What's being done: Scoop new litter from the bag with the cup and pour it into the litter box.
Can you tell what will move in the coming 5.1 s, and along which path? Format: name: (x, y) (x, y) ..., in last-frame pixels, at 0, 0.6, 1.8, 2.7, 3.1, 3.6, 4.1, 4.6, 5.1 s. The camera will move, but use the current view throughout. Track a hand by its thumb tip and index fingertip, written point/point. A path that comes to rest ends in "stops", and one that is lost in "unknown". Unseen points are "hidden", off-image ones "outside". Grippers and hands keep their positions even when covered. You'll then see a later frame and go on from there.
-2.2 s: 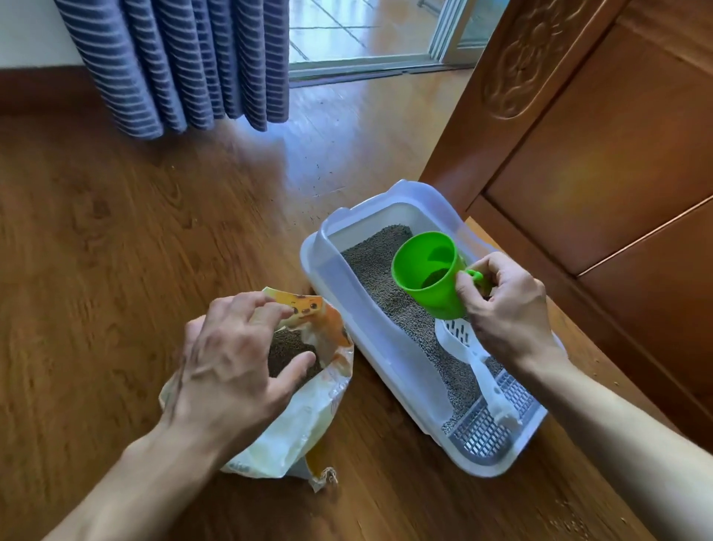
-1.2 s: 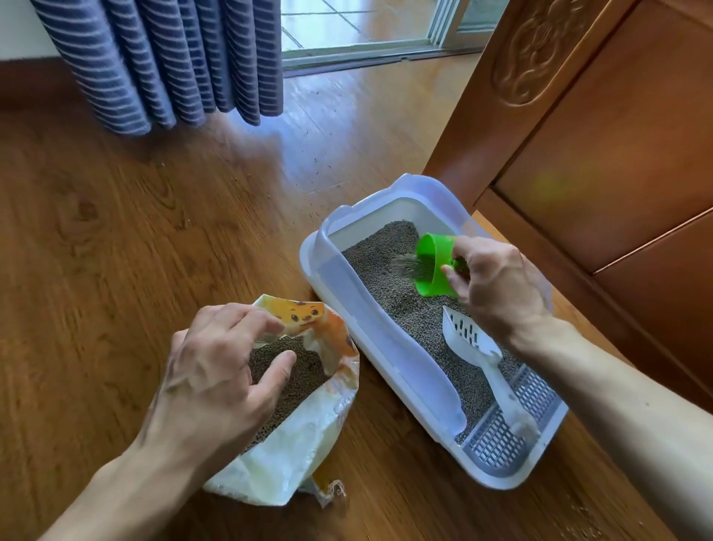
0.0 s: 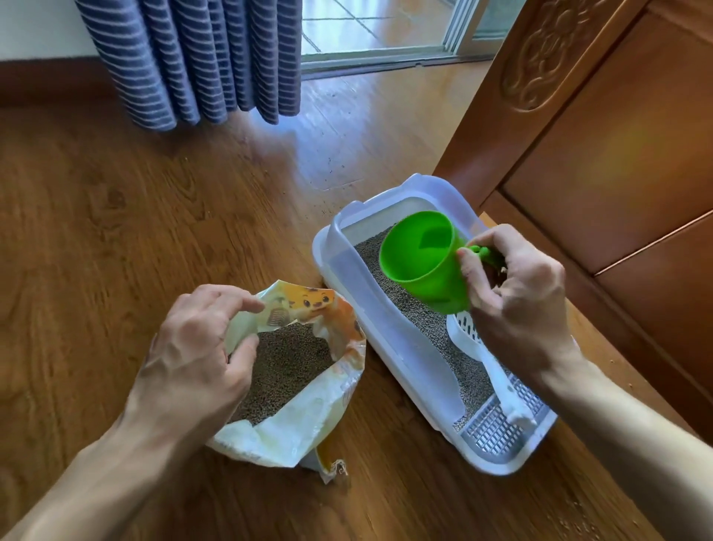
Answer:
green plastic cup: (427, 261) (260, 362) (223, 380) (308, 326) (316, 325) (370, 264) (456, 264) (442, 253) (443, 293)
white and orange litter bag: (292, 377) (254, 398) (260, 375) (268, 392) (273, 393) (299, 377) stops
left hand: (251, 343)/(261, 313) (181, 371)/(191, 374) (184, 366)/(189, 371) (208, 362)/(205, 368) (221, 368)/(212, 361) (259, 364)/(246, 335) (337, 368)/(305, 324) (313, 370)/(292, 334) (303, 364)/(290, 332)
right hand: (466, 249)/(471, 262) (275, 369)/(292, 373) (228, 377)/(230, 376) (354, 315)/(347, 328) (358, 317)/(353, 326) (420, 263)/(417, 278) (485, 257)/(492, 262) (458, 236)/(468, 241) (452, 277)/(462, 276)

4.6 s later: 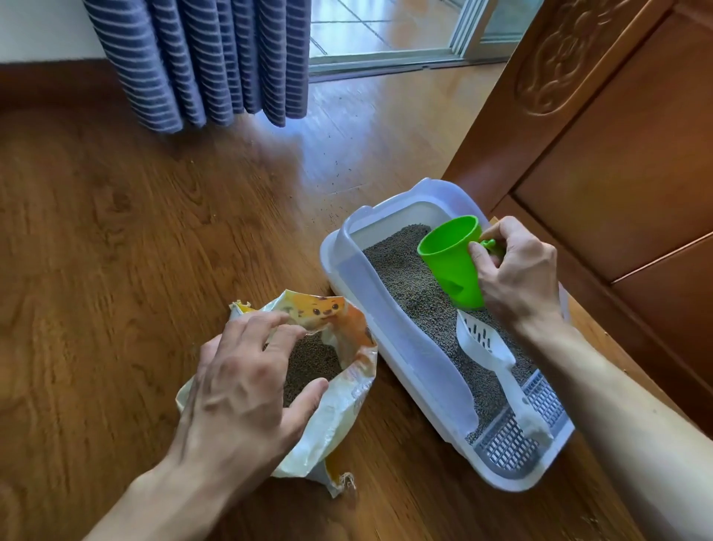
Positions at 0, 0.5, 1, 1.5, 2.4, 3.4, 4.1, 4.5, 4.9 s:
green plastic cup: (455, 260) (454, 302) (459, 293) (472, 302) (459, 303) (391, 281) (229, 422) (249, 411) (236, 409)
left hand: (324, 383)/(301, 344) (314, 377)/(299, 342) (319, 377)/(302, 343) (315, 380)/(297, 347) (321, 415)/(276, 349) (283, 421)/(233, 342) (239, 401)/(228, 339) (238, 391)/(227, 332) (240, 397)/(228, 336)
right hand: (471, 243)/(482, 248) (464, 285)/(475, 284) (466, 282)/(472, 279) (478, 298)/(485, 295) (471, 299)/(474, 293) (434, 268)/(435, 261) (289, 370)/(297, 368) (298, 371)/(300, 359) (288, 397)/(302, 384)

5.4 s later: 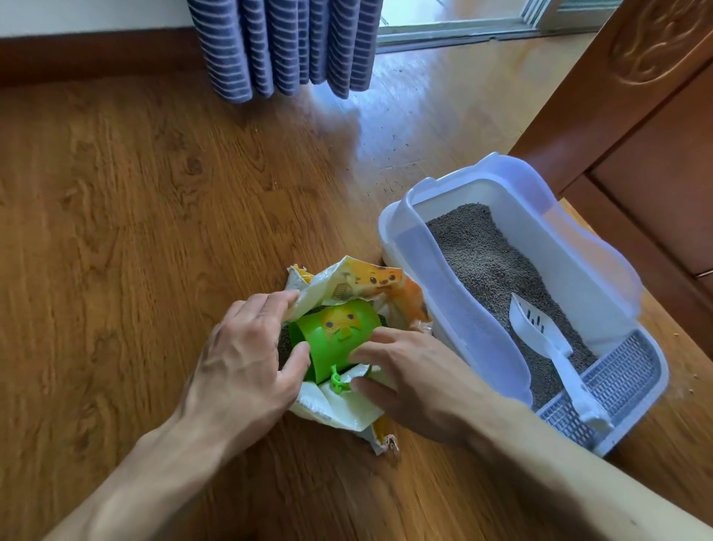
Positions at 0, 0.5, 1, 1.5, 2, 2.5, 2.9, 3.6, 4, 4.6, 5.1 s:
green plastic cup: (335, 338) outside stops
white and orange litter bag: (343, 351) (342, 350) (337, 343) (328, 317) hidden hidden hidden hidden outside outside outside
left hand: (308, 341)/(299, 292) (269, 321)/(279, 323) (265, 293)/(258, 318) (215, 246)/(206, 283) unknown
right hand: (349, 375)/(344, 358) (408, 338)/(429, 322) (414, 325)/(435, 332) (446, 274)/(469, 285) unknown

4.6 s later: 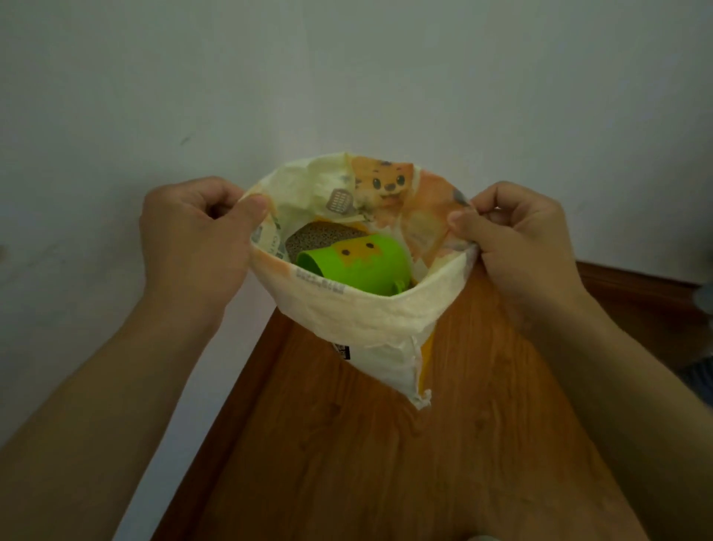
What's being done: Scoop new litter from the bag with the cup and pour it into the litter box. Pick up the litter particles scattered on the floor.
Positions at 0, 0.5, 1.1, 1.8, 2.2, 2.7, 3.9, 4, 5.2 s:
white and orange litter bag: (362, 273) (355, 312) (354, 340) (330, 356) stops
left hand: (265, 197)/(264, 215) (281, 255)/(286, 269) (285, 322)/(289, 325) (267, 327)/(262, 325) (298, 326)/(284, 307) unknown
right hand: (451, 213)/(461, 228) (420, 270)/(425, 285) (409, 304)/(417, 321) (390, 341)/(391, 339) (409, 329)/(413, 296) unknown

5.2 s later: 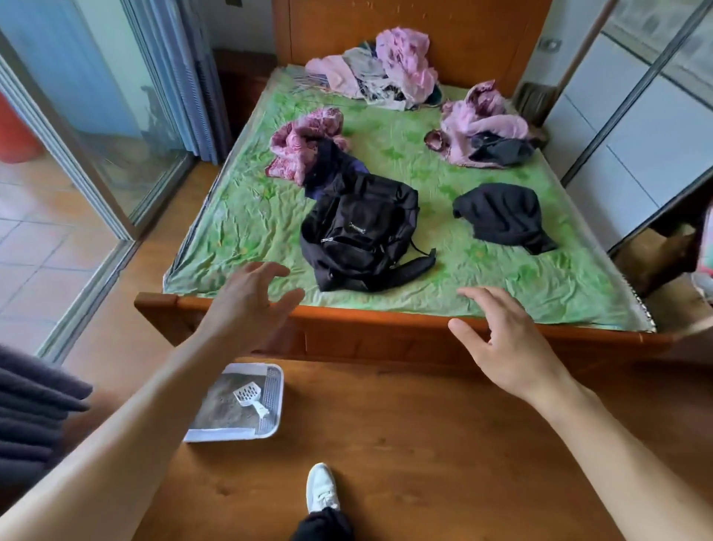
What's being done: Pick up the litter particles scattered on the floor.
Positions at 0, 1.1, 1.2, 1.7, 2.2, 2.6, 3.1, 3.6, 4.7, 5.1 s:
left hand: (300, 292)/(286, 274) (316, 280)/(289, 288) (310, 307)/(283, 314) (295, 425)/(278, 431) (302, 442)/(294, 446) (318, 447)/(310, 449) (309, 427)/(299, 426) (317, 419)/(310, 418) (311, 414)/(312, 415) (314, 410)/(313, 413)
right hand: (452, 320)/(457, 290) (399, 227)/(385, 214) (389, 245)/(373, 232) (347, 338)/(331, 327) (330, 383)/(319, 375) (333, 393)/(324, 386) (327, 392)/(319, 390) (337, 386)/(330, 390) (340, 373)/(329, 385) (341, 374)/(331, 387)

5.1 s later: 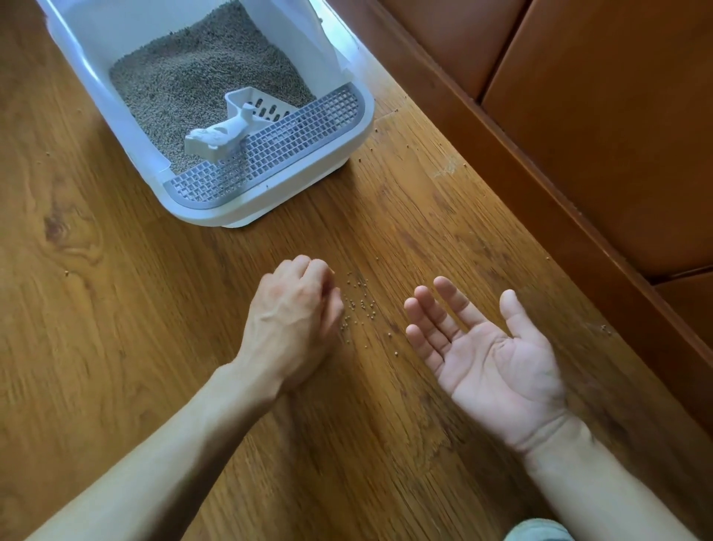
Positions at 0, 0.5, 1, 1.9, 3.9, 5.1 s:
left hand: (334, 285)/(327, 291) (452, 363)/(440, 367) (378, 344)/(381, 338) (397, 351)/(393, 348) (423, 271)/(414, 269) unknown
right hand: (508, 288)/(441, 284) (463, 293)/(386, 308) (536, 281)/(440, 278) (532, 288)/(449, 285) (545, 293)/(464, 283) unknown

